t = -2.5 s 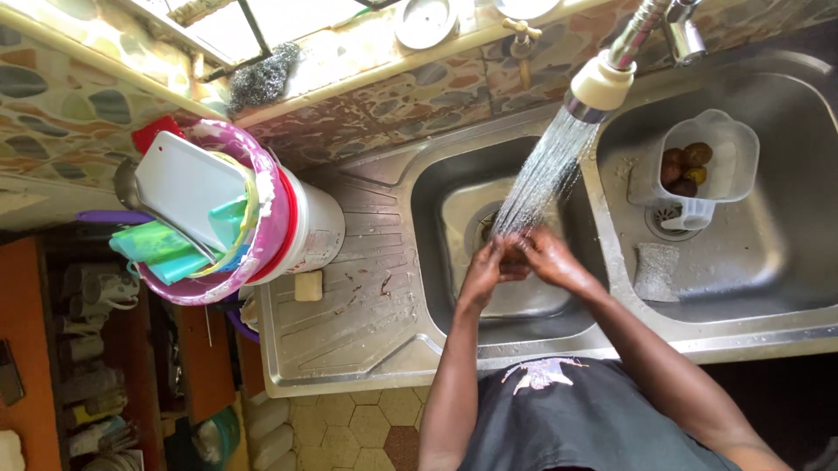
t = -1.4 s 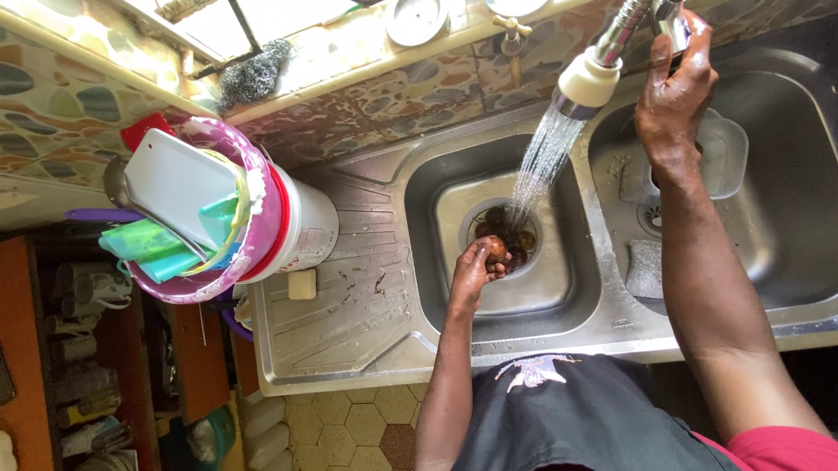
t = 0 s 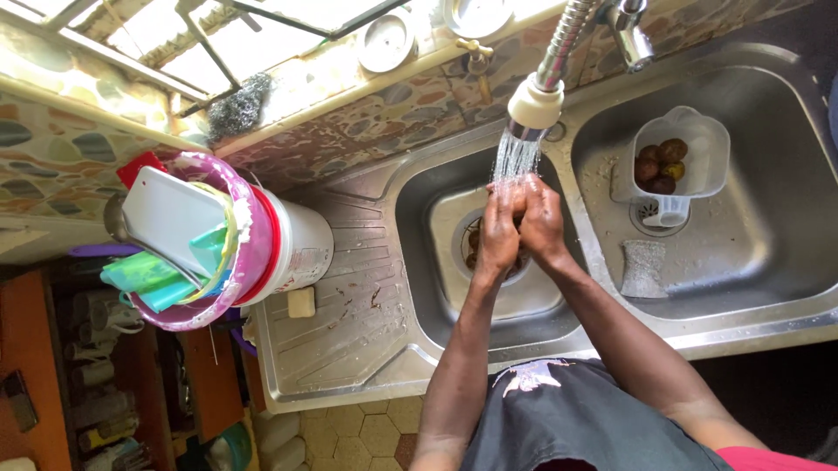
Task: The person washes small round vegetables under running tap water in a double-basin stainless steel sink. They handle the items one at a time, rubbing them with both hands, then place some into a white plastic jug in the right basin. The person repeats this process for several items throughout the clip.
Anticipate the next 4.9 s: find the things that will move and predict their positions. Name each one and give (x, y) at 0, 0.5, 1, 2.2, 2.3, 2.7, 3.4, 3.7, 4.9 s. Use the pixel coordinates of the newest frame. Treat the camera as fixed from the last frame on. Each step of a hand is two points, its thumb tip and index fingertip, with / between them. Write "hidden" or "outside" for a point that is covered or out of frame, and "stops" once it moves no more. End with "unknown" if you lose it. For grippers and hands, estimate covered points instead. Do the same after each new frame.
round reddish-brown fruit: (517, 203) (506, 207) (499, 215) (486, 203) (485, 203) (490, 203) (490, 204) (500, 203) (502, 202)
white tap spray head on flexible hose: (534, 105) (534, 105) (512, 102) (520, 95) stops
left hand: (509, 192)/(518, 184) (490, 193)/(513, 213) (484, 204)/(497, 223) (488, 194)/(473, 179) (487, 195)/(472, 185) (479, 195)/(482, 188) (466, 197)/(476, 182) (492, 188)/(499, 179) (479, 189)/(498, 195)
right hand: (516, 181)/(499, 195) (552, 152)/(512, 143) (529, 129)/(514, 70) (492, 174)/(472, 187) (485, 179)/(467, 188) (494, 193)/(485, 195) (466, 194)/(477, 208) (510, 187)/(498, 203) (516, 180)/(501, 205)

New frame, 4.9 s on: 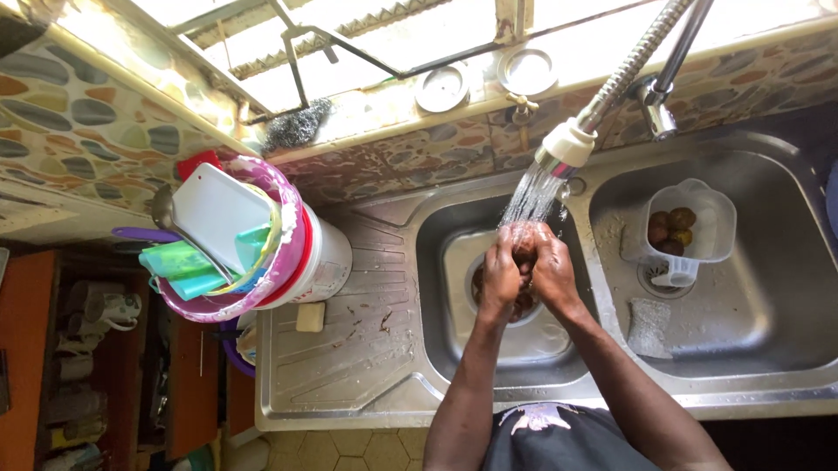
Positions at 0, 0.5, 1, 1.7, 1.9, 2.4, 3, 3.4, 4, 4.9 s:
round reddish-brown fruit: (524, 243) (518, 244) (525, 243) (518, 240) (511, 247) (519, 243) (510, 243) (523, 246) (527, 244) (661, 211)
left hand: (503, 228)/(519, 237) (499, 235)/(517, 233) (522, 232)/(535, 247) (506, 231)/(524, 235) (498, 231)/(511, 229) (496, 227)/(514, 241) (494, 228)/(510, 233) (523, 239)/(525, 242) (524, 244)/(536, 244) (476, 262)/(479, 263)
right hand: (540, 224)/(523, 246) (527, 227)/(509, 240) (533, 227)/(516, 244) (514, 234)/(502, 233) (502, 240)/(499, 238) (521, 230)/(516, 241) (511, 230)/(501, 235) (533, 230)/(508, 239) (539, 226)/(516, 250) (635, 221)/(670, 195)

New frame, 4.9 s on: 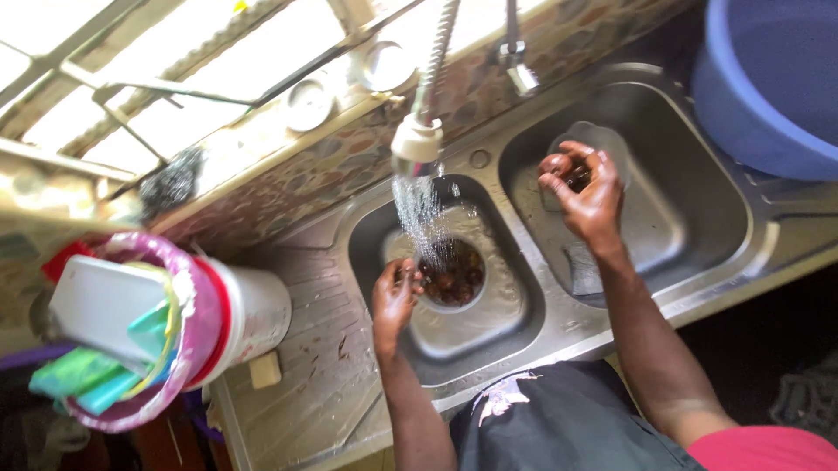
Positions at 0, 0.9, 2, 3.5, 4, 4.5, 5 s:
round reddish-brown fruit: (557, 166) (578, 179) stops
round reddish-brown fruit: hidden hidden (426, 242) (453, 222) stops
left hand: (409, 264)/(414, 263) (436, 268)/(441, 269) (433, 241)/(420, 233) (427, 294)/(426, 296) (436, 284)/(432, 290) (437, 287)/(433, 292) (426, 284)/(425, 293)
right hand: (537, 182)/(560, 148) (469, 242)/(470, 220) (433, 232)/(433, 212) (459, 205)/(455, 226) (457, 209)/(455, 225) stops

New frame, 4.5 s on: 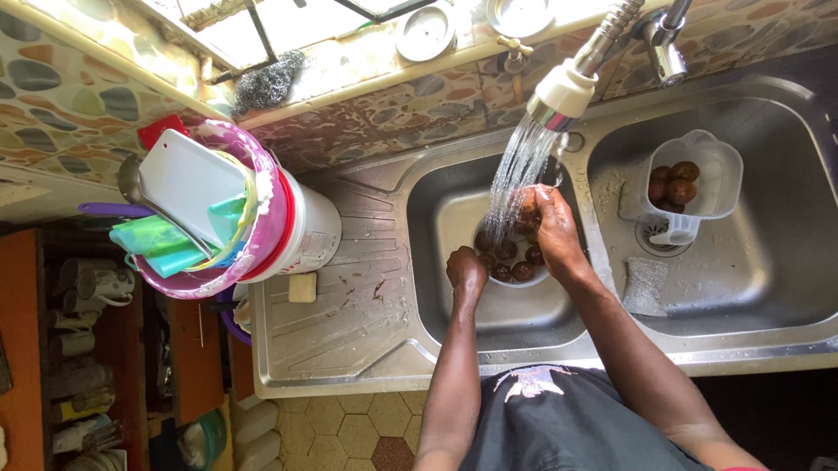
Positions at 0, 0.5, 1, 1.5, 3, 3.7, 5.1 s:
round reddish-brown fruit: (529, 203) (527, 203) (509, 211) (498, 211) (501, 213) (516, 216) (516, 218)
left hand: (481, 261)/(475, 265) (472, 254)/(468, 263) (506, 203)/(514, 210) (485, 196)/(516, 210) (476, 200)/(508, 205) (505, 201)/(521, 207) (495, 205)/(502, 223)
right hand: (539, 186)/(532, 202) (536, 188)/(528, 203) (511, 199)/(505, 198) (504, 200)/(490, 203) (496, 210)/(491, 195) (519, 190)/(498, 198) (515, 204)/(506, 213)

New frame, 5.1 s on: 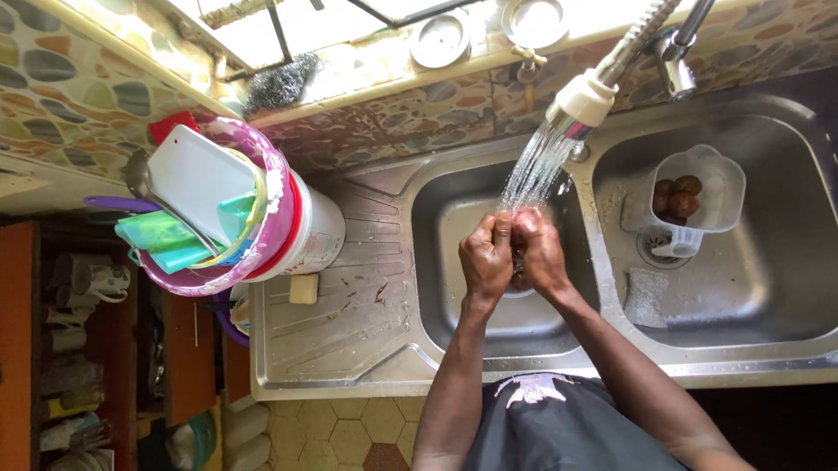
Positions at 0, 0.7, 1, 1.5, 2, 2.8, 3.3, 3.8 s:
round reddish-brown fruit: (522, 228) (526, 224) (522, 226) (679, 192) hidden hidden hidden hidden
left hand: (503, 214)/(508, 232) (496, 218)/(507, 237) (424, 265)/(415, 258) (372, 301)/(355, 288) (410, 279)/(403, 263) (529, 302)/(519, 297) (517, 273)/(515, 274) (522, 261)/(506, 243)
right hand: (521, 214)/(512, 222) (539, 205)/(518, 222) (535, 208)/(511, 217) (665, 187)/(685, 182) (713, 292)/(717, 283) (655, 246)/(642, 230) (598, 260)/(589, 247) (573, 246)/(564, 236)

